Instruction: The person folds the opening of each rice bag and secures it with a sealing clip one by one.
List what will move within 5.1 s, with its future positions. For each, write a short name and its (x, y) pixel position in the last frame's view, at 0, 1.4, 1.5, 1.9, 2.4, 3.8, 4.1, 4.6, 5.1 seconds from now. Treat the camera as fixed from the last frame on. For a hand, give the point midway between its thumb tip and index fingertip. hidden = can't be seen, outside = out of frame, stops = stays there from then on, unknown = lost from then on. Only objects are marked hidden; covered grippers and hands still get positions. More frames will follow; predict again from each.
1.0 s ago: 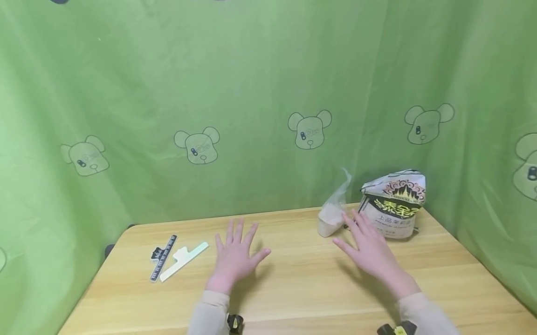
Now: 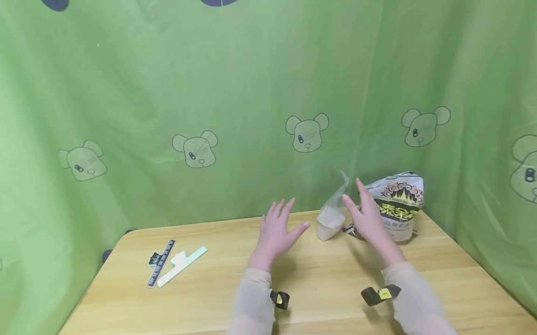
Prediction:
small clear plastic bag of rice: (331, 218) (331, 215) (331, 214) (330, 215) (319, 220) (293, 228) (289, 230) (281, 235) (273, 241)
left hand: (313, 209) (333, 216) (334, 217) (333, 219) (324, 218) (292, 221) (287, 224) (280, 229) (272, 235)
right hand: (364, 185) (359, 197) (358, 200) (356, 203) (345, 208) (320, 222) (317, 224) (312, 226) (304, 232)

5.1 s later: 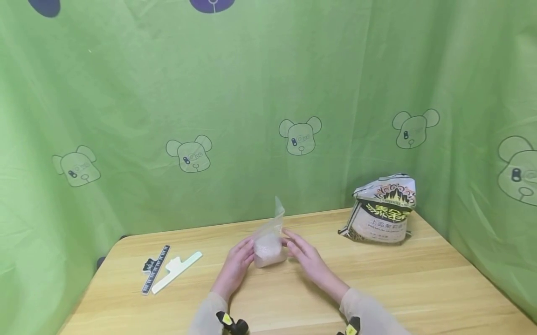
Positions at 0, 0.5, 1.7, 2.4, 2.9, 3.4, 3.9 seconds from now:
small clear plastic bag of rice: (268, 244) (261, 252) (247, 267) stops
left hand: (267, 238) (259, 246) (245, 260) stops
right hand: (299, 235) (292, 241) (280, 258) (278, 261) (281, 248) (283, 220) (275, 218)

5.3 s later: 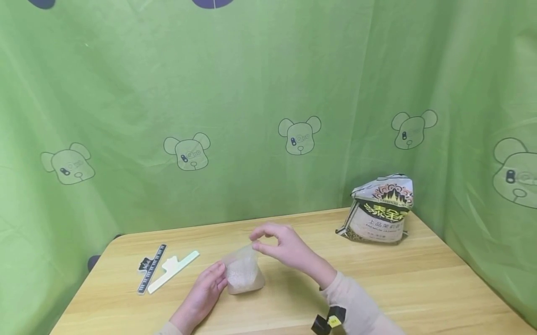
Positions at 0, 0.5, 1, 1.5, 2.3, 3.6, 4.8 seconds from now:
left hand: (241, 262) (241, 262) (242, 262) (242, 259) (257, 247) (265, 248) (248, 253)

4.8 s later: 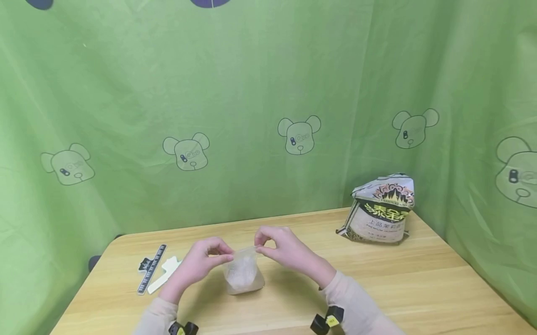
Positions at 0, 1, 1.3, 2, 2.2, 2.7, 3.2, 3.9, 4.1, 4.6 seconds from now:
left hand: (247, 254) (245, 256) (248, 257) (263, 250) (265, 249) (265, 249) (263, 249) (253, 252) (249, 254) (246, 254)

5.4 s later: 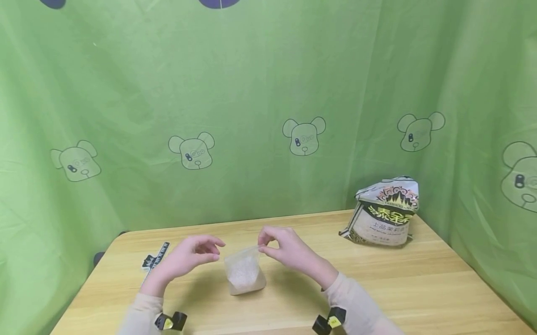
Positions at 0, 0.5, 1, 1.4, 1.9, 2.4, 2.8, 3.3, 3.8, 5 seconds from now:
mint green sealing clip: (176, 269) (176, 269) (176, 269) (176, 269) (176, 269) (178, 265) (178, 265) (179, 264) (179, 263) (184, 256)
left hand: (235, 250) (208, 238) (193, 231) (190, 235) (193, 244) (196, 258) (195, 261) (195, 261) (195, 258) (203, 249)

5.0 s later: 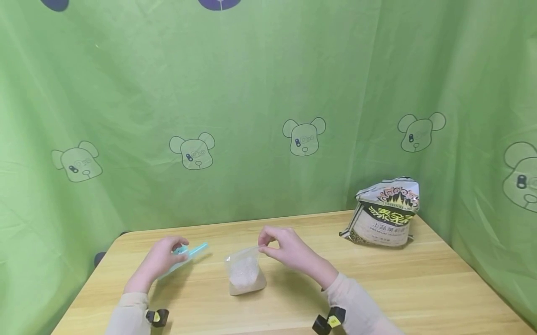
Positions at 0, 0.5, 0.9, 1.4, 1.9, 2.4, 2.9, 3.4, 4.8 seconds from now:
mint green sealing clip: (184, 256) (188, 245) (194, 242) (200, 245) (203, 246) (206, 248) (207, 251) (207, 251) (214, 256)
left hand: (203, 249) (207, 237) (211, 236) (217, 239) (219, 241) (220, 244) (220, 248) (218, 249) (228, 255)

